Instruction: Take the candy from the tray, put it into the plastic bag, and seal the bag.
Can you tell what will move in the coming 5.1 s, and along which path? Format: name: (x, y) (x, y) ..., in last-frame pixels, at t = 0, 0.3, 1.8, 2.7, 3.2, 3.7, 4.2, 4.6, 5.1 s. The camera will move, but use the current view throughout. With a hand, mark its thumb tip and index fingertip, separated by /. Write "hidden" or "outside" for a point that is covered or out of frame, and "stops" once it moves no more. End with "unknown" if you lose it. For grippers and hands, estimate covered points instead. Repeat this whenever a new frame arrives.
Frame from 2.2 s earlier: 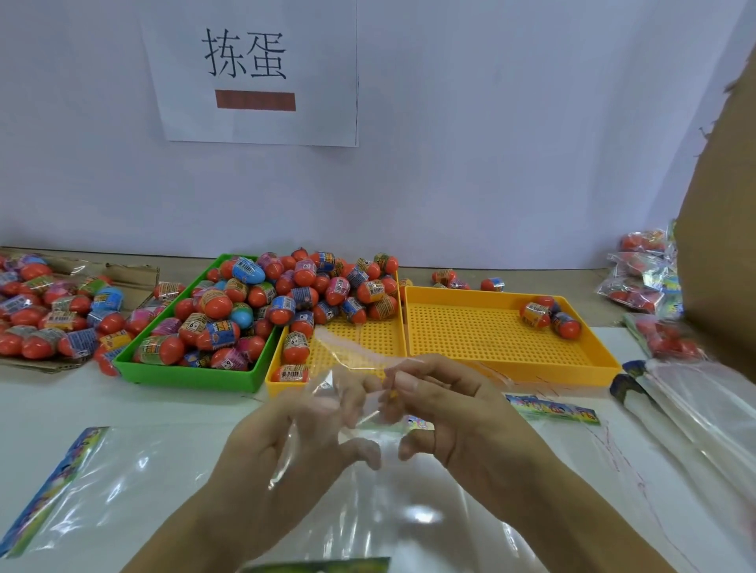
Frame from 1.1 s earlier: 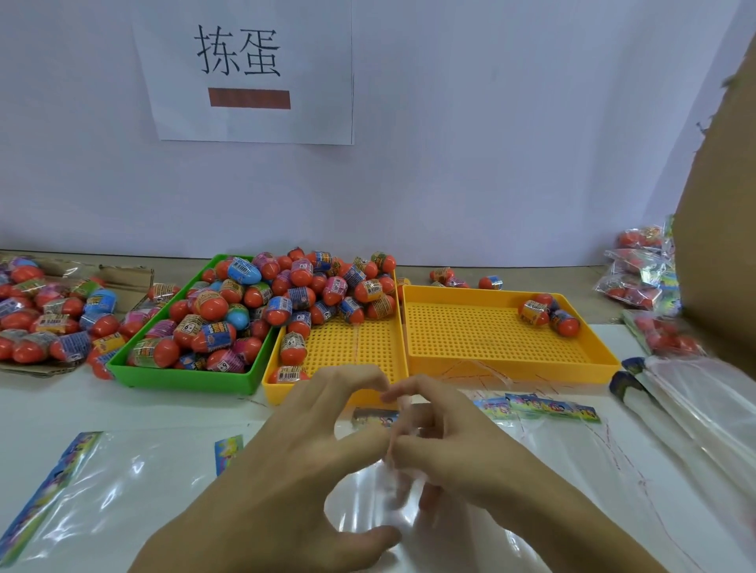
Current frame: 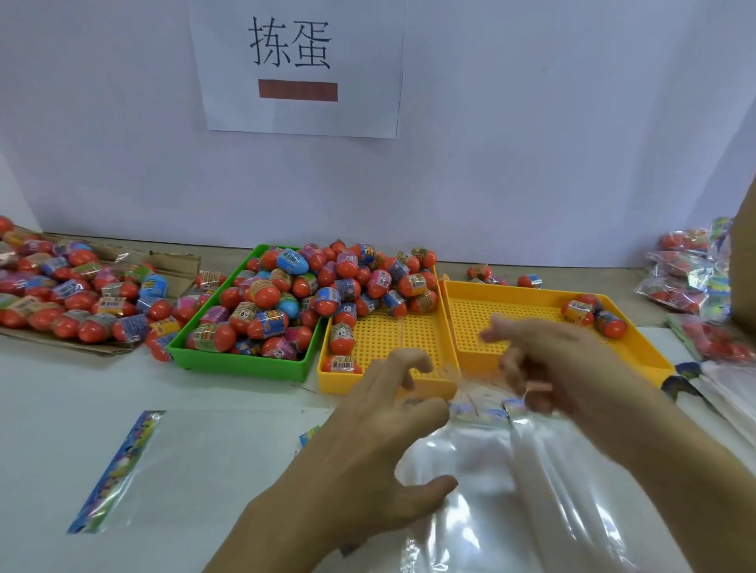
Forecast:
clear plastic bag with colorful header: (408, 443) (386, 426) (411, 415) (384, 425) (389, 425) (400, 411) (385, 420) (389, 425) (378, 423)
red candy egg with dark blue label: (588, 304) hidden (568, 347) (455, 356) hidden hidden hidden hidden hidden
left hand: (466, 484)/(436, 439) (458, 484)/(440, 423) (475, 452)/(432, 398) (474, 427)/(439, 402) (463, 419)/(428, 393) (450, 417)/(418, 376) (423, 427)/(412, 391) (413, 430)/(424, 397) (410, 430)/(419, 392)
right hand: (485, 322)/(473, 336) (559, 302)/(573, 282) (503, 318)/(492, 283) (427, 339)/(480, 356) (456, 359)/(408, 394) (556, 287)/(544, 266) (581, 314)/(596, 316) (531, 259)/(537, 261) (508, 276)/(512, 270)

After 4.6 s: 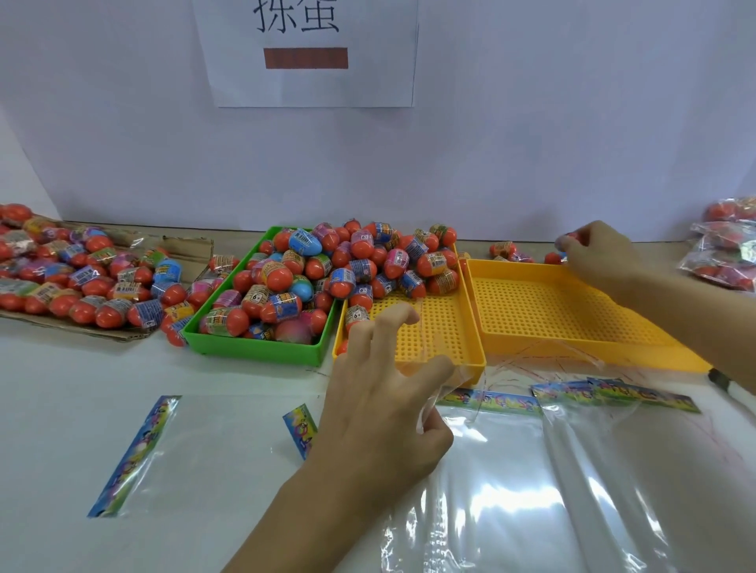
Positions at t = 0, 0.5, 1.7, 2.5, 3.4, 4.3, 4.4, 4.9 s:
clear plastic bag with colorful header: (408, 413) (396, 411) (408, 414) (423, 444) (434, 446) (444, 455) (447, 460) (478, 424)
red candy egg with blue barcode label: hidden hidden (572, 384) (607, 446) (449, 381) (469, 416) (477, 419) (505, 357)
red candy egg with blue label: (555, 258) hidden (506, 377) (472, 414) hidden (441, 453) (447, 456) (489, 401)
left hand: (434, 418)/(445, 384) (430, 417)/(440, 379) (461, 415)/(436, 367) (491, 466)/(505, 419) (481, 400)/(450, 378) (515, 467)/(477, 394) (534, 489)/(473, 378) (503, 437)/(482, 363)
right hand: (560, 234)/(567, 237) (535, 254)/(538, 247) (521, 400)/(489, 344) (495, 421)/(448, 385) (465, 405)/(454, 344) (466, 470)/(424, 395) (475, 443)/(442, 402) (532, 383)/(473, 362)

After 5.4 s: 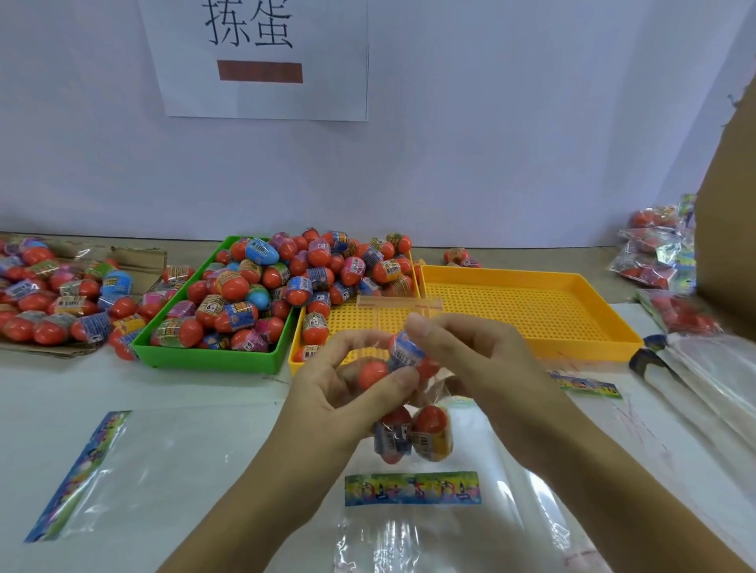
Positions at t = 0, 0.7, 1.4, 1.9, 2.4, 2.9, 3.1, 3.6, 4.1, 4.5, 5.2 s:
clear plastic bag with colorful header: (410, 408) (404, 413) (397, 407) (386, 494) (382, 501) (388, 510) (392, 509) (361, 413) (352, 408) (361, 409) (401, 425)
red candy egg with yellow label: (432, 432) (428, 436) (420, 434) (403, 548) (387, 547) (389, 555) (393, 553) (382, 440) (372, 431) (382, 434) (422, 445)
red candy egg with dark blue label: (393, 434) (388, 439) (382, 435) (366, 521) (351, 522) (352, 537) (357, 530) (344, 441) (338, 433) (347, 435) (388, 445)
red candy egg with blue barcode label: (412, 356) (419, 380) (410, 382) (433, 488) (420, 493) (425, 505) (432, 506) (380, 381) (365, 378) (376, 386) (423, 399)
red candy egg with blue label: (374, 377) (380, 387) (369, 382) (390, 461) (383, 474) (391, 487) (395, 485) (333, 391) (323, 391) (337, 398) (386, 409)
thin adhesive backing strip: (399, 302) (392, 309) (390, 305) (401, 337) (412, 369) (423, 401) (430, 386) (530, 328) (470, 363) hidden hidden
left hand: (423, 371)/(405, 341) (384, 346)/(402, 356) (357, 332)/(381, 326) (405, 392)/(435, 384) (403, 396)/(432, 391) (416, 409)/(445, 408) (411, 403)/(435, 410) (313, 329)/(327, 323) (306, 330)/(319, 324) (319, 334)/(330, 330) (366, 344)/(379, 342)
right hand: (408, 320)/(392, 343) (428, 341)/(406, 356) (414, 363)/(398, 377) (405, 386)/(402, 376) (420, 389)/(410, 385) (427, 394)/(428, 397) (429, 384)/(440, 397) (560, 295)/(556, 310) (476, 342)/(477, 337) (543, 286)/(529, 263) (429, 377)/(419, 356)

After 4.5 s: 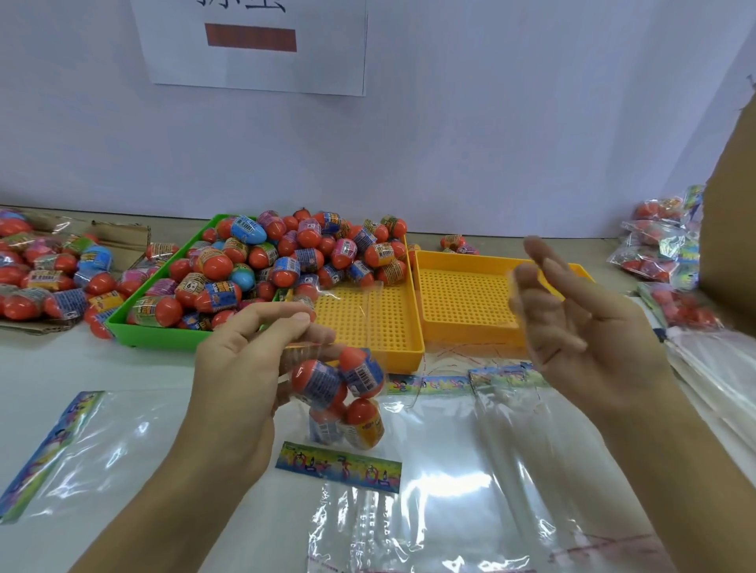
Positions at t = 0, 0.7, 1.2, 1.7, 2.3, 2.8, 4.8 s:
clear plastic bag with colorful header: (343, 396) (384, 414) (397, 424) (416, 429) (412, 440) (407, 416) hidden
red candy egg with yellow label: (364, 423) (404, 435) (417, 437) (443, 444) (438, 450) (426, 435) hidden
red candy egg with dark blue label: (327, 423) (368, 434) (377, 441) (388, 442) (384, 452) (388, 433) hidden
red candy egg with blue barcode label: (360, 372) (407, 387) (413, 381) (431, 376) (435, 381) (430, 398) hidden
red candy egg with blue label: (318, 384) (368, 397) (372, 387) (380, 374) (382, 381) (392, 402) hidden
left hand: (301, 317)/(313, 312) (349, 327)/(364, 326) (355, 346)/(371, 337) (340, 348)/(371, 347) (341, 367)/(375, 347) (403, 377)/(354, 347) (350, 333)/(356, 337)
right hand: (540, 272)/(527, 247) (415, 364)/(406, 342) (437, 344)/(413, 334) (459, 346)/(441, 340) (484, 342)/(447, 346) (407, 379)/(446, 331) (561, 229)/(548, 219)

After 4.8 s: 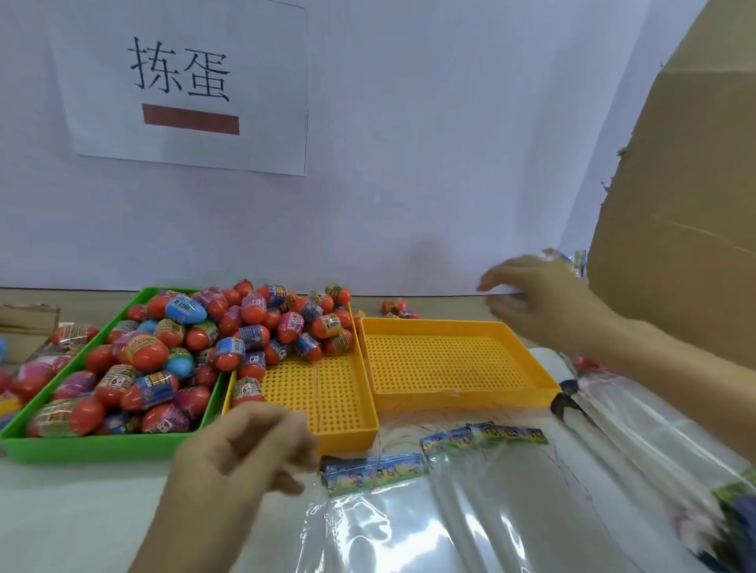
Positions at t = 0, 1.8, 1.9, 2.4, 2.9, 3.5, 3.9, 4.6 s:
clear plastic bag with colorful header: (384, 520) (332, 533) (320, 531) (346, 528) (371, 525) (343, 504) (344, 491) (275, 435)
left hand: (309, 427)/(316, 431) (369, 477)/(296, 495) (358, 463)/(293, 489) unknown
right hand: (487, 299)/(476, 290) (363, 542)/(359, 443) (357, 521)/(385, 505) (381, 459)/(415, 431) (369, 463)/(391, 517) (386, 476)/(394, 460) (379, 470)/(368, 412) (323, 331)/(321, 318)

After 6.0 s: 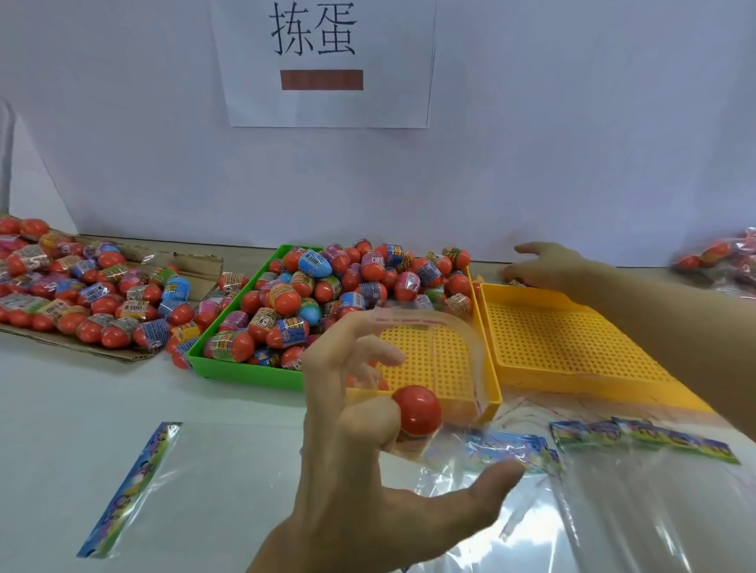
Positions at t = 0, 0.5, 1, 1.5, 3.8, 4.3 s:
clear plastic bag with colorful header: (413, 390) (406, 381) (410, 404) (416, 414) hidden (400, 422)
red candy egg with brown label: (416, 410) (409, 391) (424, 404) (437, 439) hidden (409, 452)
red candy egg with printed label: hidden hidden hidden (449, 341) hidden (410, 426)
red candy egg with orange label: hidden (527, 251) (514, 255) (477, 267) hidden (405, 360)
left hand: (505, 451)/(398, 411) (477, 430)/(412, 374) (481, 435)/(422, 397) (510, 461)/(436, 392) unknown
right hand: (496, 271)/(513, 250) (506, 233)/(508, 220) unknown

